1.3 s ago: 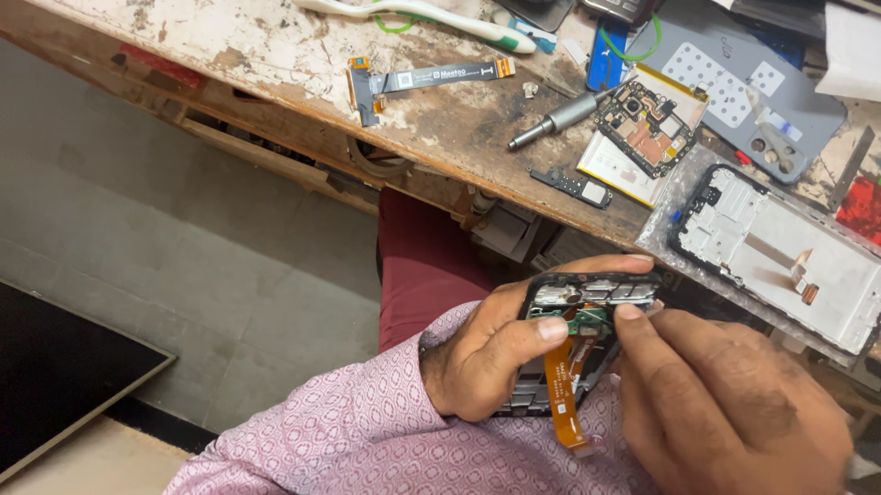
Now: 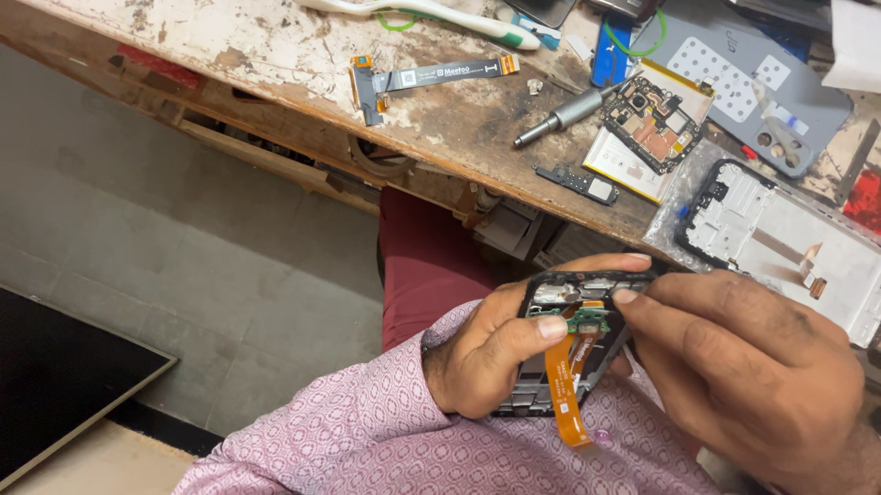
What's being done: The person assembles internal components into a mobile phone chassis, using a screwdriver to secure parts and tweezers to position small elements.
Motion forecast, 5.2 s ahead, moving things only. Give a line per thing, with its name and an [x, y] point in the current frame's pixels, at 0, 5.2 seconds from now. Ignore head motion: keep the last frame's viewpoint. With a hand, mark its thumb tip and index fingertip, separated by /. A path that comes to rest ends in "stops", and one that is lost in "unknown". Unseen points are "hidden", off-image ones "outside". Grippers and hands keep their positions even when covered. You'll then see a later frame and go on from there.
opened phone chassis with black and silver interior: [567, 344] [442, 224]
green circuit board with orange flex cable: [585, 323] [479, 170]
left hand: [552, 327]/[620, 269] [447, 143]/[535, 124]
right hand: [634, 329]/[629, 296] outside

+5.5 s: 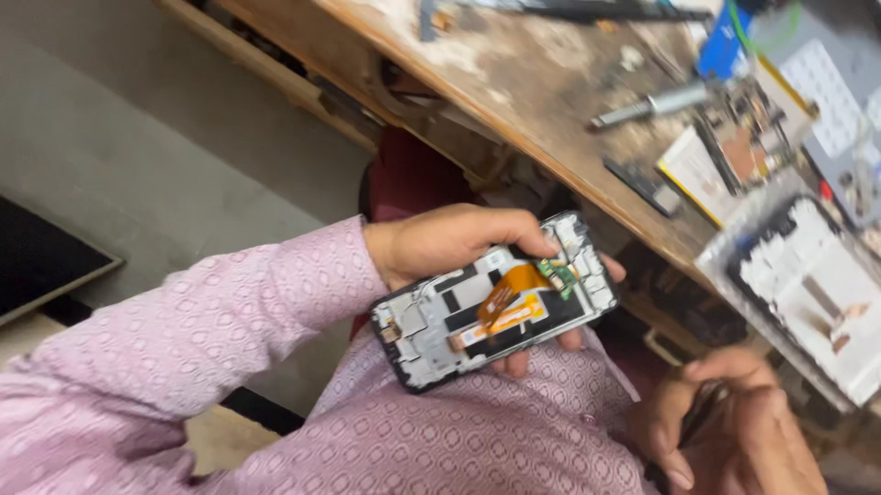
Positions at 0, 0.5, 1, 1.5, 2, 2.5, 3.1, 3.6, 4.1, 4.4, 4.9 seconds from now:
opened phone chassis with black and silver interior: [493, 302] [503, 389] [500, 397] [500, 396] [495, 398] [493, 398] [497, 402] [507, 405] [509, 400] [512, 411] [502, 425]
green circuit board with orange flex cable: [556, 278] [565, 375] [561, 383] [562, 384] [558, 387] [560, 388] [562, 393] [575, 405] [579, 403] [585, 411] hidden
curved-tip black tweezers: [702, 406] [634, 387] [646, 414] [645, 413] [621, 409] [613, 407] [633, 412] [630, 398] [630, 390] [620, 392] [610, 397]
left hand: [545, 250]/[614, 279] [560, 347]/[613, 365] [555, 353]/[607, 383] [556, 354]/[574, 420] [557, 359]/[591, 407] [556, 362]/[574, 417] [557, 366]/[580, 424] [578, 385]/[590, 411] [589, 381]/[590, 399] [605, 398]/[628, 406] [586, 406]/[597, 421]
right hand: [782, 398]/[707, 378] [634, 406]/[636, 376] [611, 412]/[621, 389] [614, 408]/[619, 377] [601, 407]/[613, 391] [596, 406]/[607, 390] [608, 412]/[616, 387] [639, 418]/[637, 382] [633, 420]/[647, 393] [624, 416]/[640, 398] [626, 436]/[633, 404]

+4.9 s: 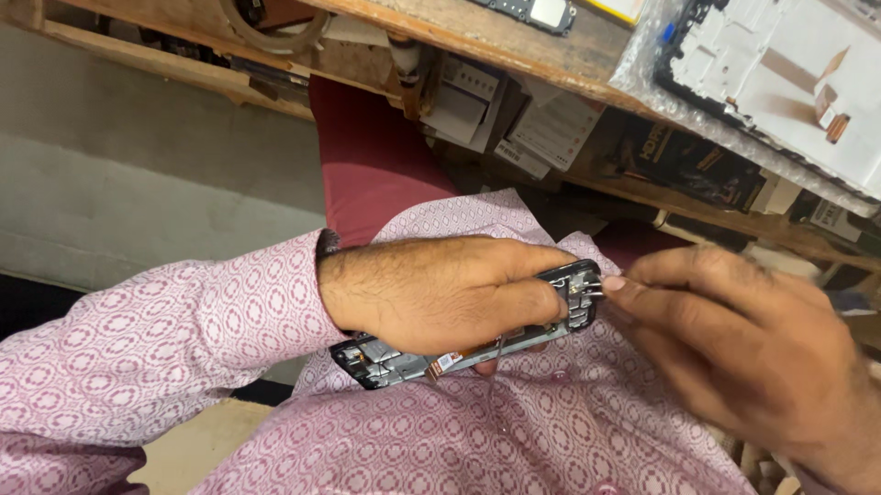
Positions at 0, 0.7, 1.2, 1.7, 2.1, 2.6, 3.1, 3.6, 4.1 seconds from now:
opened phone chassis with black and silver interior: [465, 346] [465, 351] [465, 356] [464, 355] [467, 352] [461, 329] [460, 325] [463, 324] [458, 319]
curved-tip black tweezers: [596, 289] [595, 293] [594, 300] [593, 301] [594, 299] [652, 309] [626, 303] [634, 284] [668, 253]
left hand: [561, 303]/[582, 319] [560, 303]/[572, 325] [557, 314]/[558, 339] [562, 316]/[557, 342] [551, 308]/[555, 333] [538, 286]/[568, 294] [541, 273]/[566, 297] [543, 265]/[552, 287] [537, 269]/[557, 305]
right hand: [621, 330]/[624, 291] [621, 330]/[616, 298] [618, 334]/[622, 312] [634, 333]/[624, 319] [629, 338]/[626, 319] [595, 312]/[622, 256] [566, 274]/[583, 258] [584, 263]/[594, 255] [638, 246]/[633, 245]

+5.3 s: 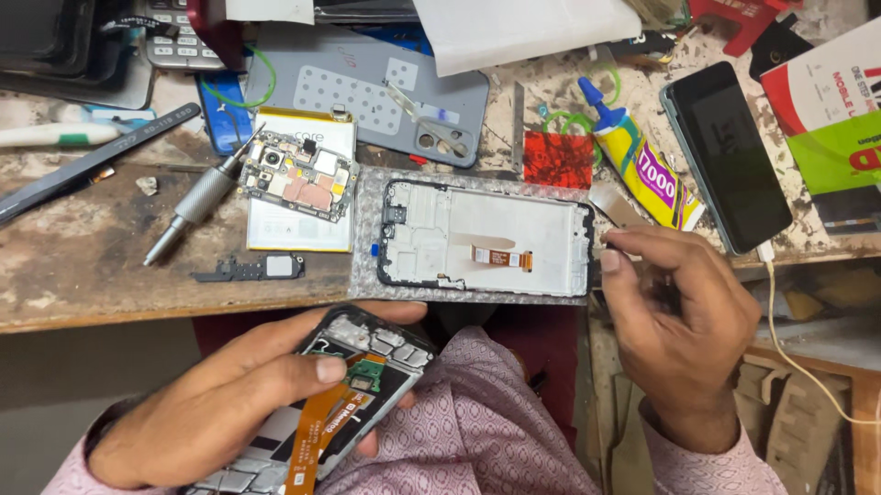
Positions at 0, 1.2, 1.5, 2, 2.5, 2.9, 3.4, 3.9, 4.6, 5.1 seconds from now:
opened phone chassis with black and silver interior: [306, 419] [322, 374] [319, 375] [323, 382] [324, 384] [319, 380] [319, 376] [320, 375] [336, 371] [335, 371]
green circuit board with orange flex cable: [363, 375] [372, 336] [367, 340] [373, 341] [374, 344] [369, 340] stops
curved-tip black tweezers: [658, 286] [641, 263] [635, 264] [637, 260] [636, 271] [633, 273] [625, 291] [620, 277] [622, 254] [610, 261]
tiny phone component: [604, 239] [585, 232] [579, 237] [581, 236] [581, 237] [577, 243] hidden hidden hidden hidden
left hand: [335, 364]/[408, 319] [344, 324]/[392, 284] [342, 323]/[391, 285] [345, 329]/[385, 290] [344, 329]/[373, 295] [345, 328]/[386, 288] [338, 325]/[381, 290] [334, 321]/[373, 289] [342, 325]/[383, 294] [340, 323]/[385, 294]
right hand: [612, 259]/[626, 247] [594, 241]/[602, 219] [589, 243]/[594, 232] [589, 242]/[593, 225] [586, 245]/[592, 228] [582, 254]/[588, 233] [593, 267]/[581, 232] [585, 254]/[587, 235] [590, 240]/[594, 223] [587, 245]/[592, 231]

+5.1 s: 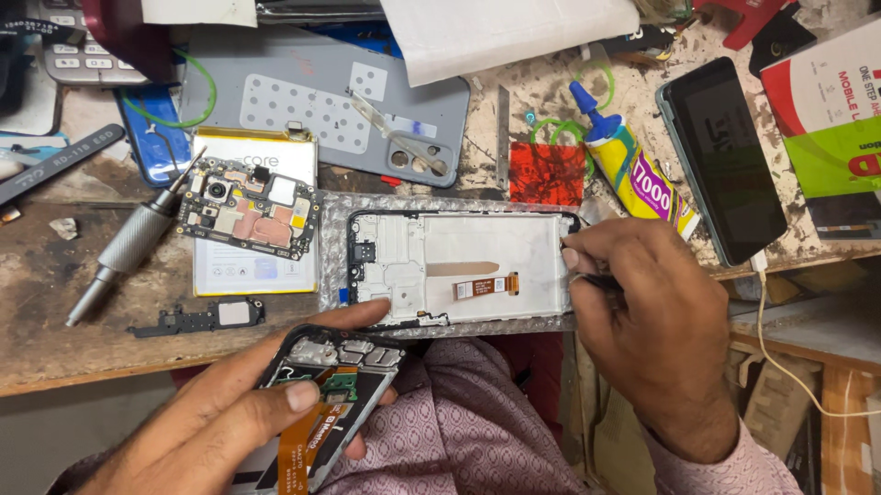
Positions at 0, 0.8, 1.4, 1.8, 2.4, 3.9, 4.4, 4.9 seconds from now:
opened phone chassis with black and silver interior: [308, 426] [306, 428] [292, 433] [292, 432] [295, 427] outside [268, 494] [266, 494]
green circuit board with orange flex cable: [339, 388] [328, 399] [327, 383] [328, 383] [328, 378] [321, 428] [327, 421] [328, 414]
curved-tip black tweezers: [603, 282] [593, 308] [617, 301] [595, 313] [633, 293] hidden hidden [613, 307]
white phone frame with black rim: [463, 268] [461, 275] [458, 269] [458, 269] [458, 269] [483, 271] [486, 276] [462, 288]
left hand: [309, 375]/[358, 325] [306, 384]/[342, 328] [298, 376]/[343, 320] [291, 382]/[342, 322] [290, 378]/[334, 324] [267, 441]/[355, 345] [275, 418]/[360, 345] [279, 412]/[355, 337]
right hand: [577, 262]/[583, 249] [578, 301]/[576, 258] [585, 288]/[583, 254] [579, 303]/[568, 266] [599, 287]/[587, 248] [569, 275]/[566, 230] [566, 281]/[574, 250] [578, 296]/[592, 271]

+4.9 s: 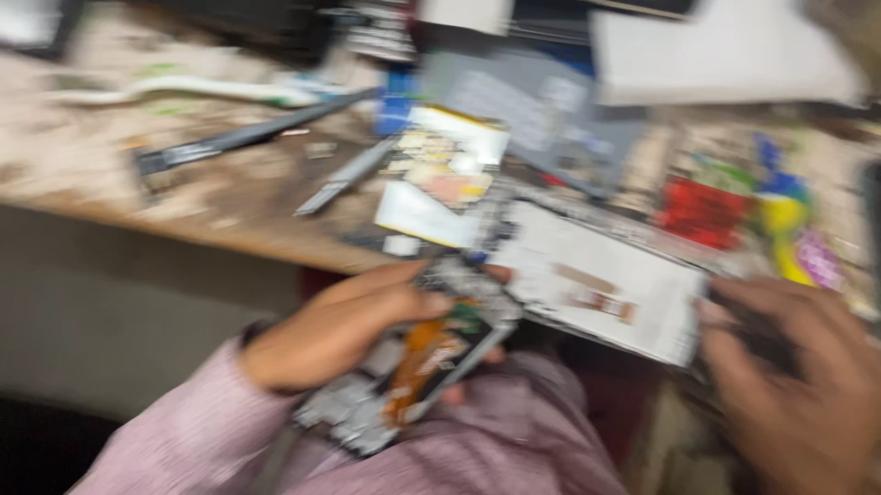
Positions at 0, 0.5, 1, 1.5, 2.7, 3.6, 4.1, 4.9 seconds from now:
opened phone chassis with black and silver interior: [410, 357] [406, 342] [415, 341] [437, 354] [396, 414] [413, 409] [416, 406] [421, 401]
green circuit board with orange flex cable: [465, 320] [437, 312] [444, 314] [483, 314] [468, 317] [470, 363] [476, 359] [466, 370]
curved-tip black tweezers: [757, 337] [722, 352] [726, 360] hidden hidden hidden hidden hidden
left hand: [438, 299]/[497, 276] [420, 296]/[450, 283] [428, 297]/[458, 282] [456, 290]/[513, 323] [380, 307]/[476, 329] [379, 314]/[470, 280] [384, 309]/[479, 286] [388, 304]/[475, 291]
right hand: [717, 317]/[740, 295] [698, 319]/[709, 294] [703, 333]/[707, 300] [782, 345]/[802, 318] [489, 332]/[491, 319] [479, 362]/[477, 358] [475, 359]/[485, 356] [461, 372]/[474, 365]

